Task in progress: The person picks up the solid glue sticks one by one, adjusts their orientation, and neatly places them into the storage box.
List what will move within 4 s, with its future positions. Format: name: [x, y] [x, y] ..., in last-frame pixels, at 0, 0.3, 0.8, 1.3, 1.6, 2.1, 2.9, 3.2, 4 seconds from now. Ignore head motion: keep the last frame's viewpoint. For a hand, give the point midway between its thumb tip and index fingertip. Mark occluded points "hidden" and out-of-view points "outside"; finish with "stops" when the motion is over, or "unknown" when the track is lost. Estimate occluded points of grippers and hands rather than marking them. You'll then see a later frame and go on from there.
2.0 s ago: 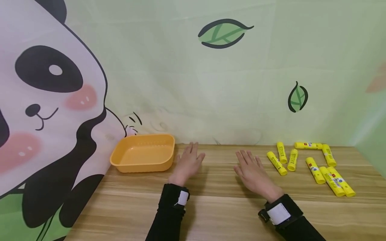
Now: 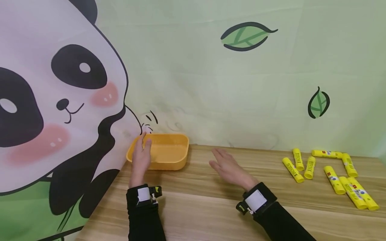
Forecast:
orange plastic storage box: [159, 152] [159, 152] [159, 152] [159, 152] [160, 152] [160, 152] [170, 151] [183, 151] [220, 159]
left hand: [149, 135] [142, 136] [135, 138] [133, 144] [133, 145] [133, 148] [141, 146] [153, 143] [187, 145]
right hand: [209, 152] [205, 152] [195, 151] [186, 144] [183, 144] [185, 145] [195, 145] [208, 146] [244, 154]

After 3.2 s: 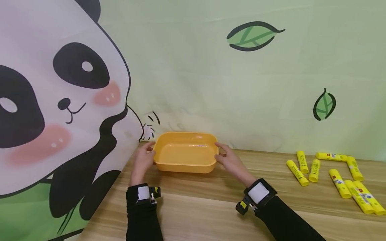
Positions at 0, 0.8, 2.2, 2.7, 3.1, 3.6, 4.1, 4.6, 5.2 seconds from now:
orange plastic storage box: [186, 153] [223, 160] [256, 175] [256, 178] stops
left hand: [155, 144] [190, 147] [219, 158] [219, 160] stops
right hand: [211, 147] [248, 156] [281, 163] [280, 166] [279, 168] [285, 161] [289, 160] [286, 162] [282, 164]

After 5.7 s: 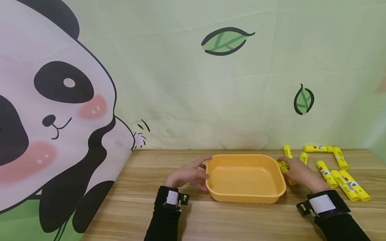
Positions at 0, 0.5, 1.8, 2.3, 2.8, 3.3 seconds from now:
yellow glue stick: [286, 171] [285, 171] [282, 161] [277, 160] [274, 162] [270, 165]
right hand: [271, 163] [270, 164] [268, 152] [262, 153] [259, 155] [256, 158]

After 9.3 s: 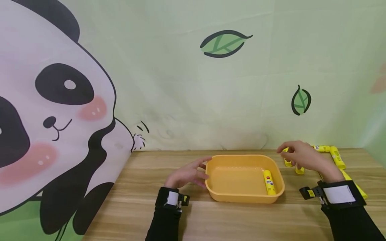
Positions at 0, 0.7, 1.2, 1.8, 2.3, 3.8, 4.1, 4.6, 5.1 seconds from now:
right hand: [269, 152] [282, 145] [290, 146] [289, 150] [288, 153] [290, 157] [290, 157] [289, 153] [288, 149]

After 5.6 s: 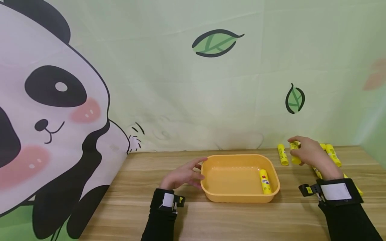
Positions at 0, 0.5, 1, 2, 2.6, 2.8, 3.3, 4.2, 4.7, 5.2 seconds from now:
yellow glue stick: [296, 153] [292, 153] [288, 153] [280, 154] [270, 158] [269, 158] [263, 162] [261, 167] [260, 171] [259, 177]
right hand: [281, 144] [277, 144] [273, 144] [263, 145] [254, 151] [253, 151] [249, 155] [246, 160] [246, 166] [245, 170]

